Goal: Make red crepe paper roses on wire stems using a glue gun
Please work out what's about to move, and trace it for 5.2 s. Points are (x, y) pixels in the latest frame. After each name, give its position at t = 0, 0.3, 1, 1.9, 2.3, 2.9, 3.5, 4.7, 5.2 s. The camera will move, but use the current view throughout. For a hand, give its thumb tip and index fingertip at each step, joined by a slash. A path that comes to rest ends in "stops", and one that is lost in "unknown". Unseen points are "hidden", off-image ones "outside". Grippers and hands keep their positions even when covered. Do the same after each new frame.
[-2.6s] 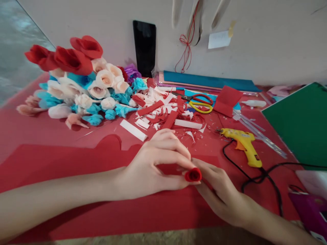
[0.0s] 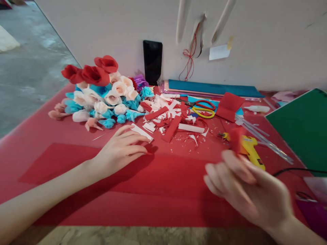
red paper rose bud on wire stem: hidden (186, 146) (216, 166) (204, 171) (201, 169) (198, 160) (202, 163) (208, 162) (208, 164)
red crepe paper petal: (149, 149) (149, 148) (197, 155) (194, 170) (212, 167) (209, 160) (207, 162) (210, 156) (212, 159)
left hand: (143, 148)/(147, 154) (143, 145)/(143, 146) (206, 163)/(211, 140) (213, 183)/(229, 165) (213, 177)/(231, 172) (212, 169)/(225, 162) (210, 173)/(222, 167) (213, 177)/(214, 168) (210, 176)/(212, 174)

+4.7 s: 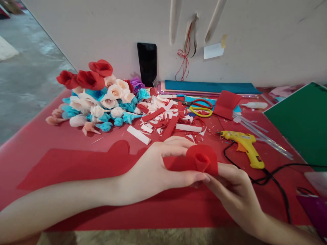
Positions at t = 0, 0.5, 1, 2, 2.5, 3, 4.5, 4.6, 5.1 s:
red paper rose bud on wire stem: (202, 161) (202, 163) (203, 162) (204, 161) (189, 176) (195, 183) (194, 181) (194, 179) (198, 174)
red crepe paper petal: (204, 155) (206, 159) (207, 157) (209, 157) (200, 171) (202, 180) (201, 182) (201, 180) (202, 173)
left hand: (206, 177)/(208, 167) (204, 176)/(206, 173) (194, 168)/(212, 173) (203, 172)/(209, 174) (195, 180)/(197, 177) (195, 183)/(206, 177) (191, 180)/(191, 191) (194, 176)/(197, 185) (194, 171)/(190, 182)
right hand: (195, 179)/(192, 184) (197, 174)/(194, 183) (202, 174)/(198, 189) (204, 176)/(199, 192) (201, 183)/(201, 198) (203, 185)/(219, 202) (203, 185)/(204, 197) (204, 184)/(208, 199) (209, 182)/(217, 201)

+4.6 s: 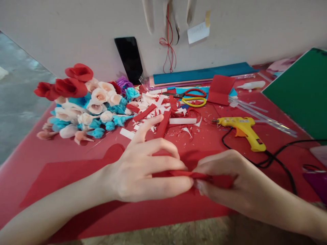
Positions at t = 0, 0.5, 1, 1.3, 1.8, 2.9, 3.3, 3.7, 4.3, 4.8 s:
red paper rose bud on wire stem: (185, 175) (187, 170) (189, 173) (186, 172) (185, 178) (186, 173) (176, 159) (173, 148) (172, 156) (173, 154)
red crepe paper petal: (192, 175) (191, 168) (194, 171) (193, 172) (194, 174) (191, 173) (181, 163) (177, 146) (181, 156) (184, 151)
left hand: (182, 173)/(187, 182) (182, 168)/(180, 179) (182, 175)/(186, 182) (181, 172)/(184, 186) (182, 182)/(184, 193) (175, 171)/(177, 183) (169, 158)/(173, 167) (165, 147)/(166, 153) (169, 153)/(166, 163) (169, 154)/(171, 161)
right hand: (196, 179)/(202, 193) (200, 176)/(210, 195) (199, 180)/(224, 194) (203, 178)/(227, 200) (197, 184)/(192, 196) (201, 168)/(198, 173) (252, 132)/(252, 127) (243, 130)/(242, 128) (246, 155)/(268, 131) (236, 163)/(274, 184)

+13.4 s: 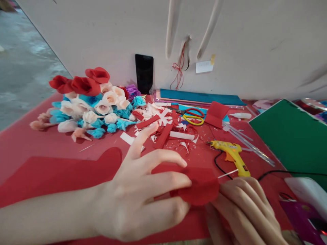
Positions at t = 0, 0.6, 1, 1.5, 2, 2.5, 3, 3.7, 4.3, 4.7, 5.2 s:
red paper rose bud on wire stem: (189, 187) (192, 180) (195, 188) (191, 184) (187, 176) (185, 164) (182, 161) (183, 162) (177, 163) (175, 164) (178, 159)
red crepe paper petal: (200, 186) (199, 178) (203, 188) (199, 183) (197, 170) (199, 159) (199, 161) (199, 161) (192, 165) (188, 166) (189, 162)
left hand: (184, 194)/(175, 206) (180, 183)/(187, 200) (186, 188)/(191, 202) (185, 188)/(190, 202) (186, 183)/(188, 184) (190, 183)/(190, 175) (191, 175)/(194, 179) (191, 176)/(195, 177) (191, 179)/(190, 166) (192, 180)/(183, 169) (191, 177)/(191, 170)
right hand: (210, 196)/(200, 191) (217, 187)/(205, 170) (203, 197)/(199, 190) (195, 193)/(190, 193) (191, 184)/(193, 194) (193, 175)/(190, 184) (191, 173)/(188, 183) (192, 171)/(191, 185) (190, 180)/(185, 174) (190, 177)/(188, 184) (188, 176)/(190, 185)

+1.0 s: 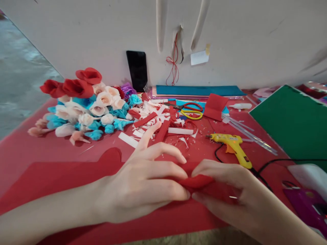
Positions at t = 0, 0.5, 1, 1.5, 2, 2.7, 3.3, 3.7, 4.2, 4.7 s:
red paper rose bud on wire stem: (190, 182) (187, 179) (183, 171) (181, 159) (177, 157) (179, 157) (173, 158) (171, 160) (173, 155) (175, 164)
red crepe paper petal: (198, 182) (195, 177) (193, 164) (195, 153) (195, 155) (195, 155) (188, 160) (184, 161) (184, 157) (184, 165)
left hand: (180, 183)/(187, 197) (180, 183)/(185, 196) (182, 178)/(183, 179) (187, 178)/(186, 169) (187, 170)/(190, 173) (187, 170)/(191, 172) (187, 173)/(186, 161) (188, 175)/(179, 164) (186, 172)/(186, 165) (189, 178)/(176, 171)
right hand: (199, 190)/(193, 184) (191, 187)/(186, 188) (187, 178)/(190, 189) (189, 170)/(187, 179) (187, 168)/(184, 178) (188, 166)/(188, 180) (186, 175)/(181, 169) (187, 172)/(185, 179) (185, 171)/(187, 180) (184, 176)/(193, 187)

